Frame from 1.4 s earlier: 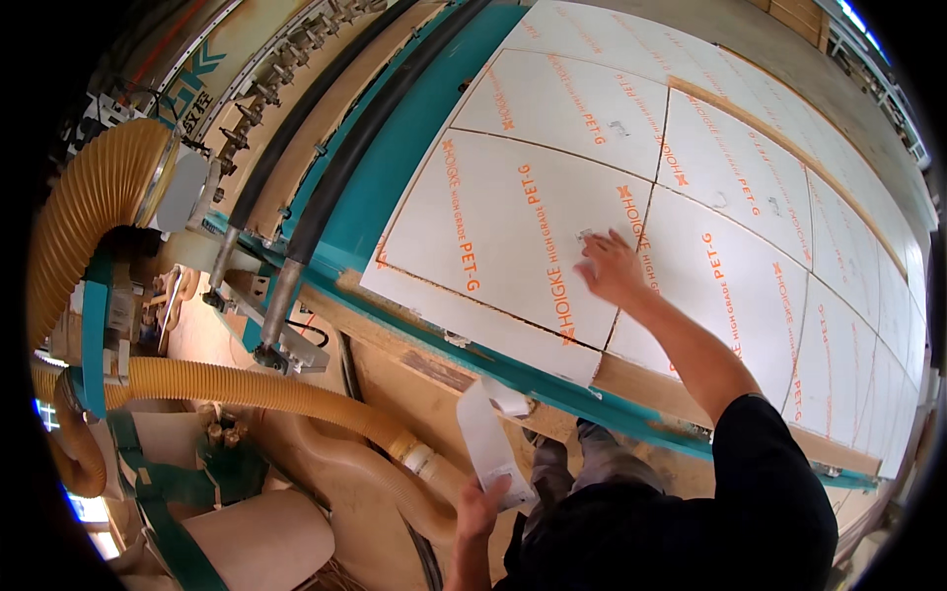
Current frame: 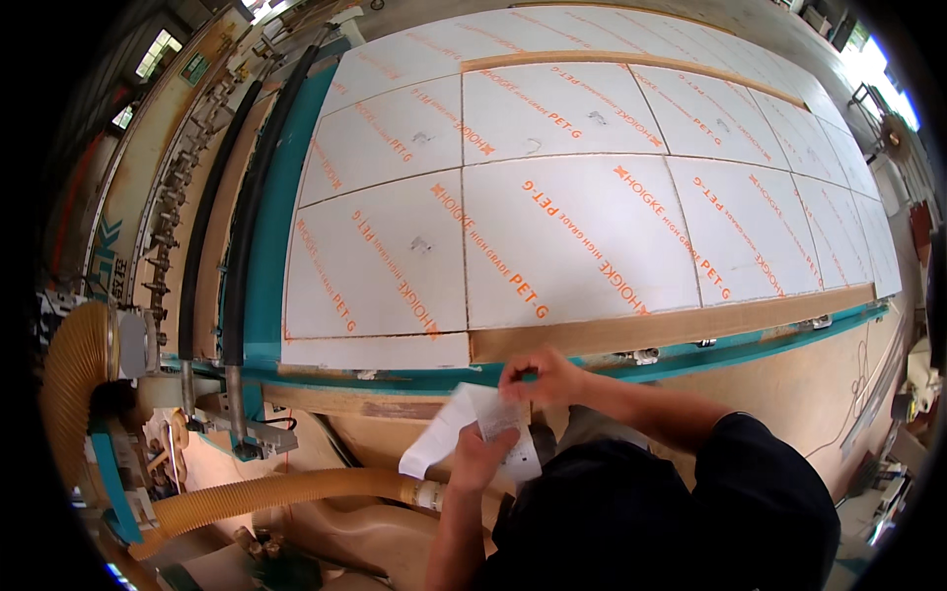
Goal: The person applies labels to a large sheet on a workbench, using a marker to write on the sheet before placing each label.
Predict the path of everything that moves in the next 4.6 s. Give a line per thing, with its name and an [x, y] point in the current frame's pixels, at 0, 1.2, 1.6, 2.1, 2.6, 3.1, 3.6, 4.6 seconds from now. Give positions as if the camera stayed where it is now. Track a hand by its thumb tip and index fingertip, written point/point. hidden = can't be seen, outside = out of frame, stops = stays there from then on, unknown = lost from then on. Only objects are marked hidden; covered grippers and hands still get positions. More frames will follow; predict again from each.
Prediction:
white label backing strip: [471, 426] [558, 423] [605, 427] [673, 476] [725, 378] [756, 380] [766, 389] [825, 309]
small white printed label: [502, 415] [616, 246] stops
small white printed label: hidden hidden [616, 421] [703, 468] [742, 261] [792, 208] [781, 252] [781, 252]
left hand: [512, 431]/[511, 424] [558, 410]/[554, 401] [616, 429]/[613, 420] [690, 457]/[692, 447] [746, 390]/[741, 381] [760, 377]/[753, 369] [771, 382]/[764, 376] [830, 326]/[826, 322]
right hand: [508, 393]/[503, 388] [614, 312]/[616, 278] [634, 432]/[630, 426] [709, 452]/[705, 447] [732, 270]/[731, 268] [788, 212]/[790, 211] [768, 288]/[771, 253] [845, 324]/[847, 310]

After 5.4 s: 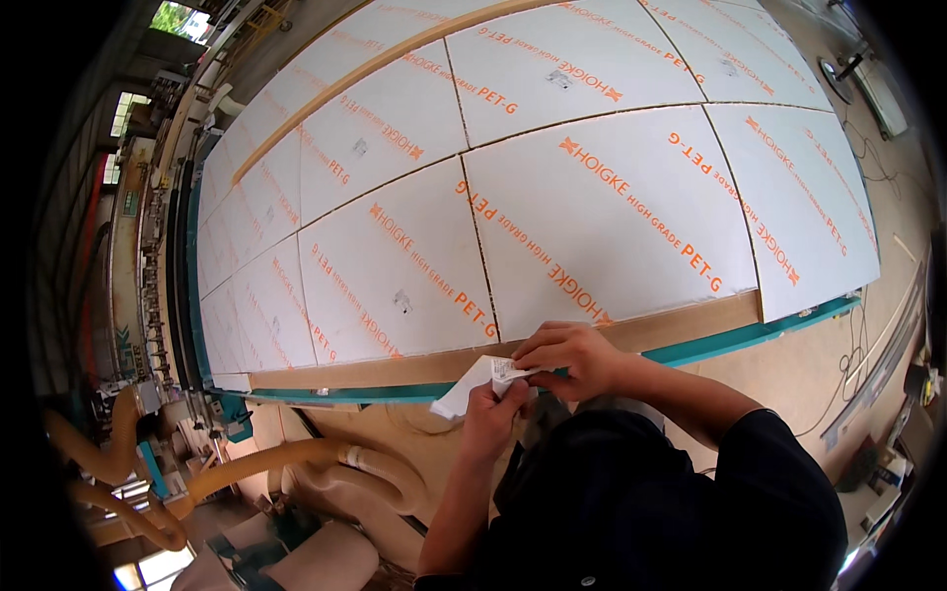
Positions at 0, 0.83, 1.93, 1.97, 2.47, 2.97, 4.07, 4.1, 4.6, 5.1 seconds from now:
white label backing strip: [481, 380] [505, 371] [493, 385] [492, 387] [479, 402] [488, 394] [485, 391] [483, 390] [496, 377] [599, 367]
small white printed label: [506, 371] [519, 351] [637, 255] [637, 255] [634, 256] [629, 255] [646, 253] [645, 252] [649, 258] [731, 191]
left hand: [525, 383]/[530, 383] [510, 377]/[512, 375] [495, 393]/[497, 374] [494, 396]/[496, 376] [492, 407]/[491, 384] [494, 402]/[494, 382] [495, 401]/[500, 386] [493, 401]/[498, 386] [498, 383]/[500, 373] [621, 375]/[619, 363]
right hand: [538, 377]/[524, 367] [517, 343]/[518, 342] [640, 284]/[641, 273] [640, 288]/[641, 274] [647, 320]/[650, 294] [648, 258]/[642, 244] [649, 258]/[646, 250] [649, 257]/[646, 250] [653, 259]/[655, 257] [738, 192]/[740, 191]

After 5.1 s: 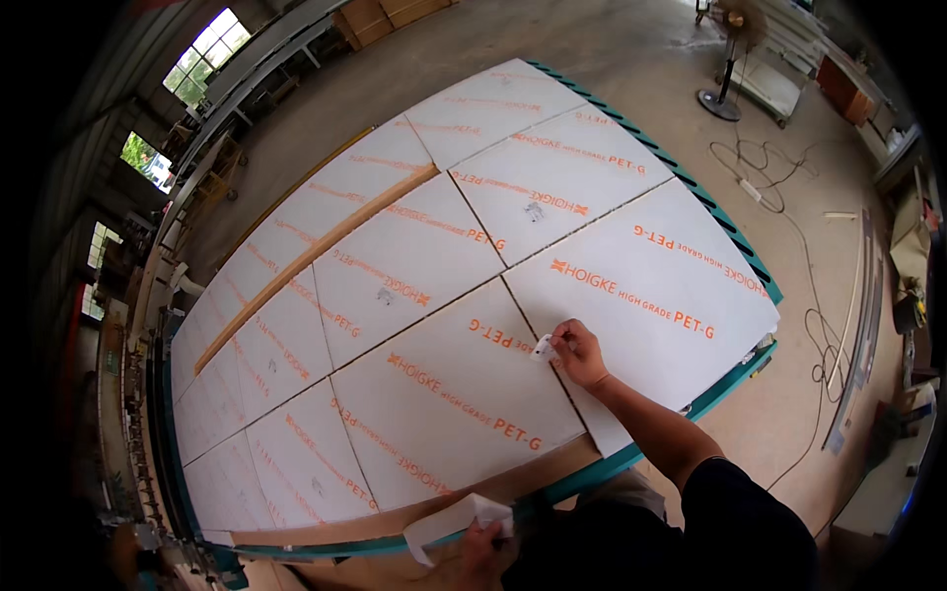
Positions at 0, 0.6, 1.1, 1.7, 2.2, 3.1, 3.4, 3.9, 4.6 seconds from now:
white label backing strip: [471, 519] [520, 511] [528, 520] [511, 532] [447, 577] [375, 583] [334, 575] [343, 573] [333, 569]
small white printed label: [545, 347] [649, 318] [615, 317] [621, 332] stops
left hand: [492, 522]/[491, 512] [541, 522]/[542, 514] [552, 527]/[556, 520] [537, 541]/[538, 531] outside/[478, 584] outside/[379, 587] [351, 585]/[346, 578] [345, 575]/[346, 571] [334, 570]/[336, 569]
right hand: [564, 338]/[564, 338] [649, 314]/[652, 309] [624, 362]/[618, 322] [639, 366]/[634, 337] [452, 581]/[451, 581] outside/[380, 590] [336, 474]/[334, 471] [339, 465]/[337, 465] [340, 467]/[339, 468]

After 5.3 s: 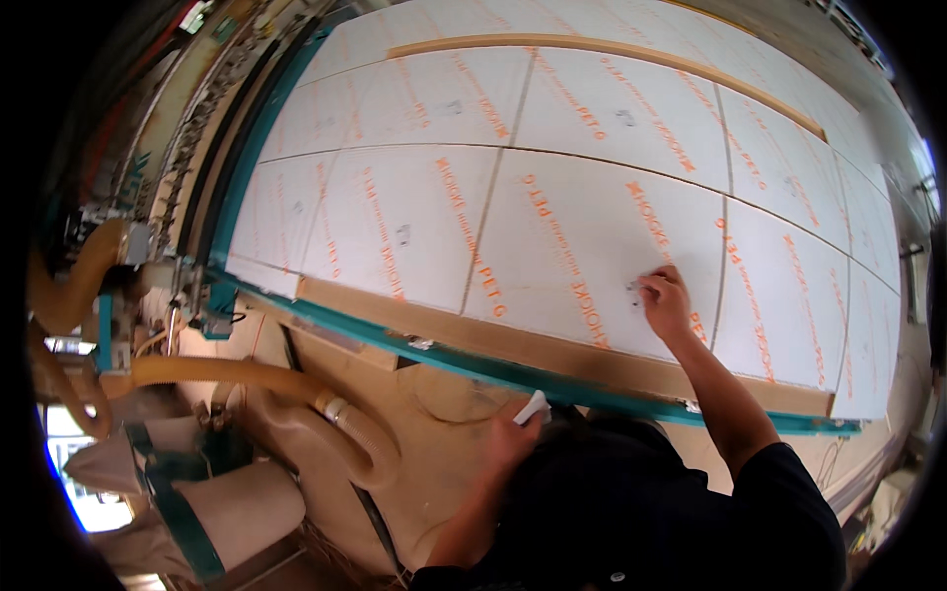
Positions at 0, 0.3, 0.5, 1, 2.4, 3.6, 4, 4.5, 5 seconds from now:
white label backing strip: [531, 408] [530, 405] [520, 403] [513, 396] [595, 414] [369, 456] [393, 448] [372, 405] [349, 386]
small white printed label: [635, 293] [637, 294] [636, 293] [633, 312] [782, 303] [758, 316] stops
left hand: [538, 412]/[539, 409] [537, 407]/[538, 405] [528, 406]/[528, 402] [517, 402]/[519, 398] [601, 419]/[599, 414] [374, 465]/[376, 462] [393, 449]/[396, 450] [372, 407]/[375, 408] [348, 390]/[351, 386]
right hand: [646, 292]/[643, 283] [648, 283]/[649, 280] [652, 287]/[651, 285] [641, 318]/[628, 308] [744, 345]/[767, 315] [428, 223]/[425, 220] [423, 224]/[421, 226] [424, 227]/[422, 228] [433, 231]/[421, 228]

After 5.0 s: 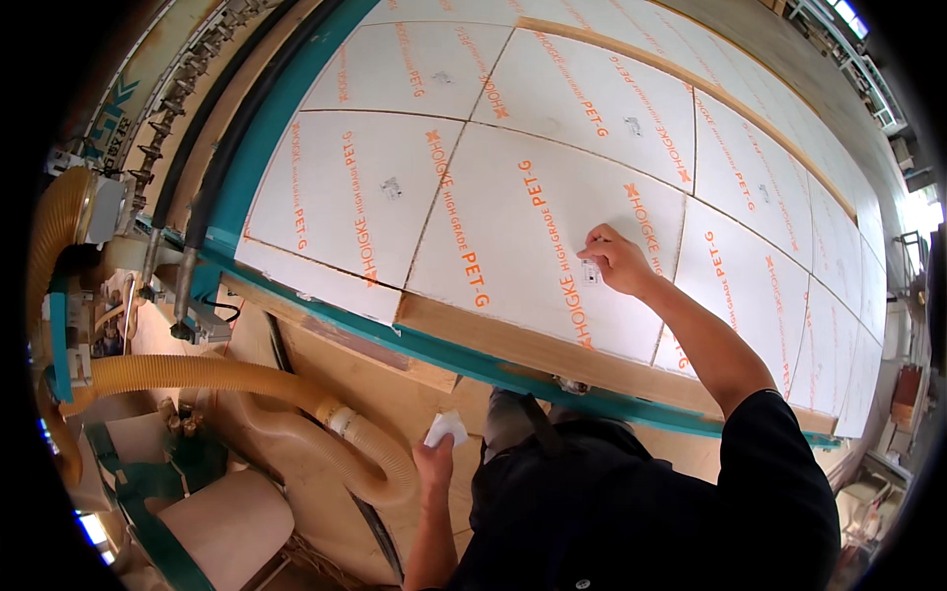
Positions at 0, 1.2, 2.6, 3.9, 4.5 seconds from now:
white label backing strip: [445, 430] [482, 425] [529, 417] [524, 406] [505, 408]
small white printed label: [590, 272] [655, 262] [740, 314] [752, 317] [739, 313]
left hand: [447, 436]/[445, 428] [487, 435]/[484, 426] [533, 424]/[531, 418] [523, 411]/[521, 401] [506, 414]/[505, 405]
right hand: [594, 260]/[582, 253] [658, 273]/[656, 259] [726, 324]/[731, 306] [750, 320]/[745, 321] [736, 317]/[736, 322]

